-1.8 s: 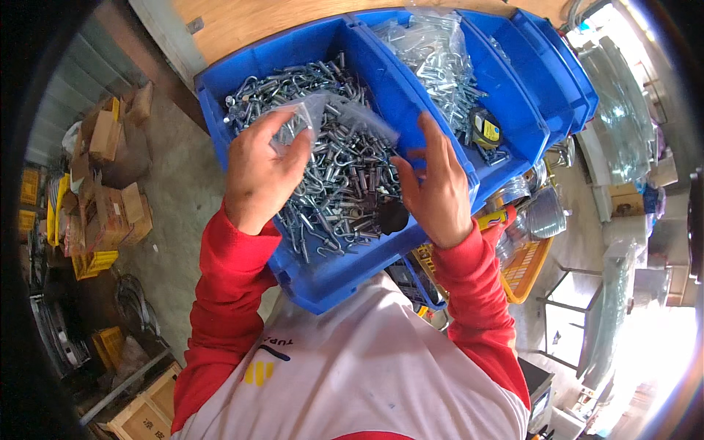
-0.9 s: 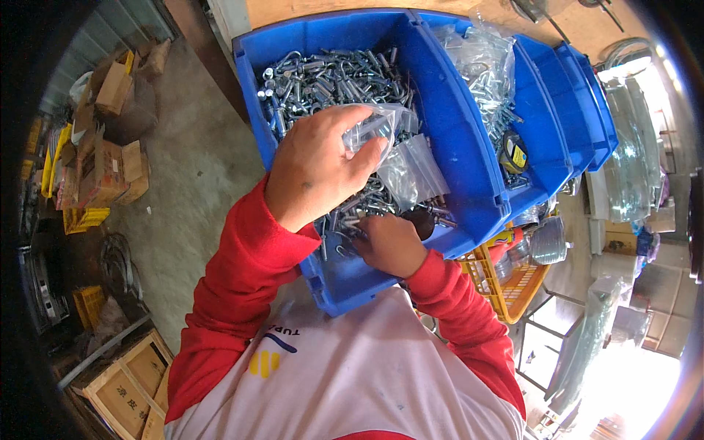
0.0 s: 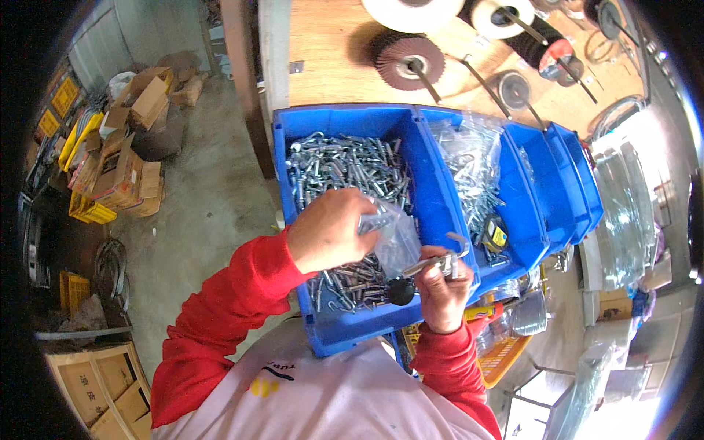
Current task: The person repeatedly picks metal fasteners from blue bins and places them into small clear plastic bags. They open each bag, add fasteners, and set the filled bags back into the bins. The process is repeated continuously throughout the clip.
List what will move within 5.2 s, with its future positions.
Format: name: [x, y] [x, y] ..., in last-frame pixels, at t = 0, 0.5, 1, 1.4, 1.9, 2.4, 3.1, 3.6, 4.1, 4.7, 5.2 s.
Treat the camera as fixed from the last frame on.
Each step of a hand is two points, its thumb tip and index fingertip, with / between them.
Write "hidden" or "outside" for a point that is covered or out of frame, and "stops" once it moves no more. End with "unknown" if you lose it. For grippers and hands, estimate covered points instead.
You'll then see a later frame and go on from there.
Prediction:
small clear zip bag: [380, 223] [397, 237] [398, 255] [397, 252] [396, 259] [364, 283] [376, 281] [391, 276] [381, 273] [349, 263] [340, 259]
bunch of metal hook bolts: [438, 260] [466, 241] [426, 255] hidden hidden hidden hidden hidden hidden hidden hidden
bunch of straight metal bolts: hidden hidden hidden hidden hidden hidden hidden [498, 256] [404, 270] hidden hidden
left hand: [372, 235]/[375, 215] [397, 278]/[375, 256] [399, 279]/[383, 260] [393, 281]/[381, 259] [389, 284]/[374, 258] [351, 279]/[373, 275] [363, 280]/[381, 270] [387, 281]/[391, 264] [385, 285]/[394, 265] [345, 262]/[348, 243] [339, 250]/[333, 234]
right hand: [417, 270]/[415, 260] [451, 244]/[438, 237] [426, 251]/[409, 246] [399, 270]/[395, 253] [427, 280]/[425, 274] [485, 237]/[481, 235] [443, 240]/[448, 228] [492, 249]/[487, 246] [398, 271]/[396, 257] [575, 235]/[571, 234] [509, 231]/[514, 215]

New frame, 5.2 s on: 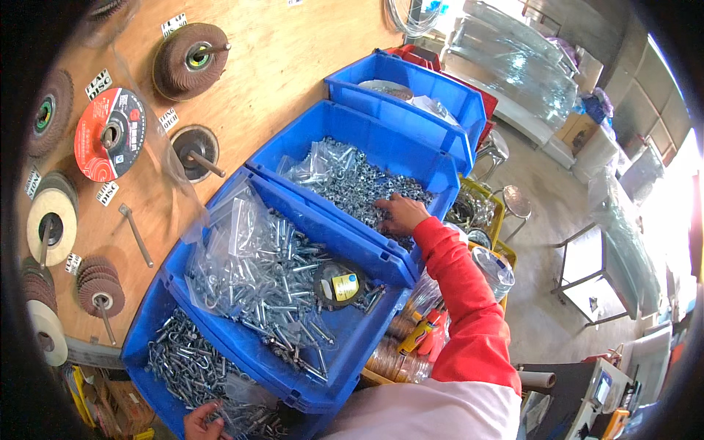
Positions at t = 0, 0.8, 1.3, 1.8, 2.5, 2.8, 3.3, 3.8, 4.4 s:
small clear zip bag: [231, 418] [233, 418] [233, 419] [234, 418] [234, 412] [234, 425] [252, 439] stops
bunch of small metal nuts: hidden [401, 200] [404, 207] [408, 212] [416, 223] [421, 229] hidden hidden hidden
left hand: [219, 419]/[215, 403] [223, 418]/[218, 401] [223, 419]/[219, 402] [221, 417]/[217, 401] [231, 417]/[226, 395] [238, 430]/[235, 409] outside/[255, 420] [253, 437]/[257, 416] [254, 432]/[253, 409]
right hand: [385, 227]/[378, 205] [392, 200]/[398, 199] [399, 199]/[395, 198] [378, 214]/[385, 213] [384, 191]/[392, 196] [431, 236]/[408, 234] outside/[255, 439] [243, 436]/[241, 423] [252, 438]/[231, 430]

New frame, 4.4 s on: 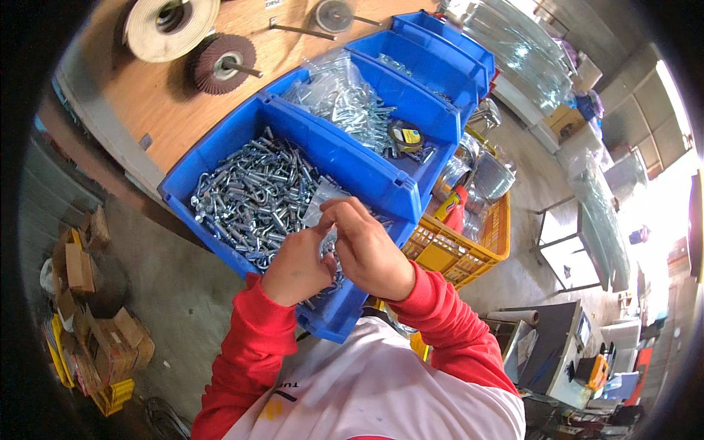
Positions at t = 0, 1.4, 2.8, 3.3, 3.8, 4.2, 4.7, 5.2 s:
small clear zip bag: [331, 255] hidden [398, 429] [404, 438] [407, 439] outside outside [427, 421]
left hand: [327, 261]/[329, 233] [399, 379]/[412, 376] [411, 437]/[408, 433] outside outside outside outside [424, 423]/[423, 420]
right hand: [347, 240]/[328, 226] [431, 401]/[439, 397] [414, 439]/[421, 436] outside outside outside outside [460, 426]/[456, 427]

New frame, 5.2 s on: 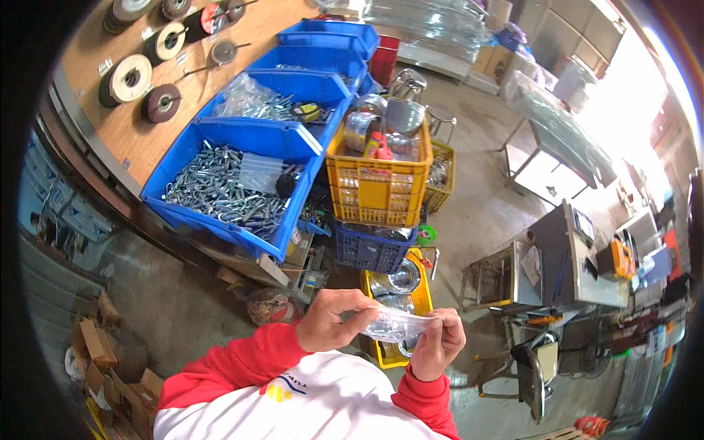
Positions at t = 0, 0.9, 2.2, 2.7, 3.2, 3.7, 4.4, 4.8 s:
small clear zip bag: [396, 326] [299, 102] [244, 102] stops
small clear zip bag: hidden hidden [239, 142] [232, 137] [242, 144] [253, 152] [268, 146] [262, 145]
stack of empty clear bags: [261, 173] [261, 173] [244, 177] [251, 161] [252, 181] [254, 201] stops
left hand: [375, 313]/[376, 313] [255, 71]/[261, 76] [233, 127]/[236, 129] [224, 128]/[228, 135] [214, 122]/[209, 123] [242, 152]/[238, 163] [251, 161]/[248, 164] [255, 158]/[252, 165]
right hand: [433, 318]/[430, 322] [356, 111]/[354, 106] [244, 179]/[251, 189] [243, 176]/[244, 161] [236, 235]/[236, 209] [251, 164]/[265, 160] [246, 156]/[255, 165] [253, 159]/[259, 164]

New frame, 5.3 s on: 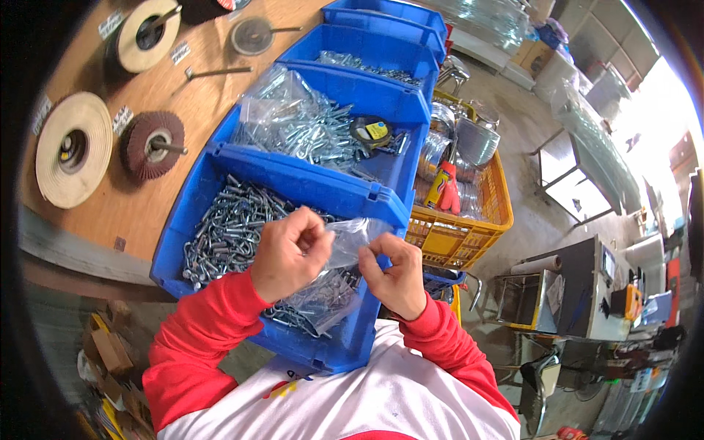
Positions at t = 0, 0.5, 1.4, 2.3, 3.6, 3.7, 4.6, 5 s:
small clear zip bag: [352, 242] [310, 183] [221, 228] [229, 224] [303, 248] [305, 249] [324, 250] [296, 252]
bunch of metal hook bolts: hidden hidden hidden [284, 262] [299, 242] hidden hidden hidden
left hand: [333, 235]/[318, 238] [302, 212]/[306, 188] [219, 264]/[211, 243] [226, 258]/[219, 239] [313, 258]/[297, 233] [321, 266]/[306, 245] [337, 259]/[318, 249] [316, 274]/[294, 254]
right hand: [359, 254]/[371, 255] [335, 226]/[300, 195] [312, 240]/[306, 239] [298, 269]/[296, 268] [310, 248]/[307, 240] [310, 255]/[310, 244] [336, 247]/[332, 236] [356, 111]/[356, 115]

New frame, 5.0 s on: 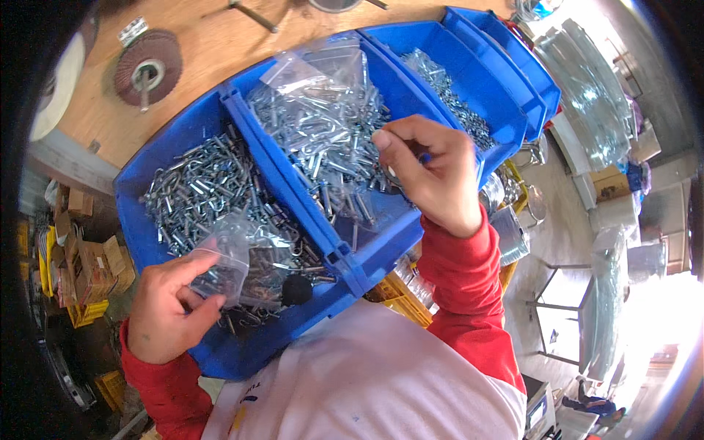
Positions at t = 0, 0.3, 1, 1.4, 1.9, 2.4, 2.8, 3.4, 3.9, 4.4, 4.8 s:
small clear zip bag: [223, 264] [238, 265] [264, 240] [265, 245] [270, 240] [262, 244] [257, 248] [257, 257] [246, 260] [243, 257] [240, 253]
bunch of straight metal bolts: hidden hidden hidden hidden [353, 208] [245, 231] hidden hidden hidden hidden hidden
bunch of small metal nuts: hidden hidden hidden hidden hidden hidden hidden hidden hidden [458, 143] [490, 144]
left hand: [227, 300]/[223, 262] [236, 263]/[232, 251] [247, 252]/[259, 227] [250, 249]/[262, 224] [259, 253]/[276, 226] [255, 256]/[271, 217] [245, 262]/[266, 226] [240, 247]/[249, 240] [231, 241]/[237, 241] [227, 236]/[233, 239] [229, 234]/[232, 238]
right hand: [385, 150]/[384, 152] [363, 213]/[372, 209] [350, 231]/[366, 223] [349, 224]/[362, 219] [339, 223]/[345, 215] [238, 241]/[222, 219] [289, 242]/[276, 227] [501, 140]/[499, 132] [444, 157]/[450, 146] [456, 143]/[452, 135] [514, 142]/[494, 124]

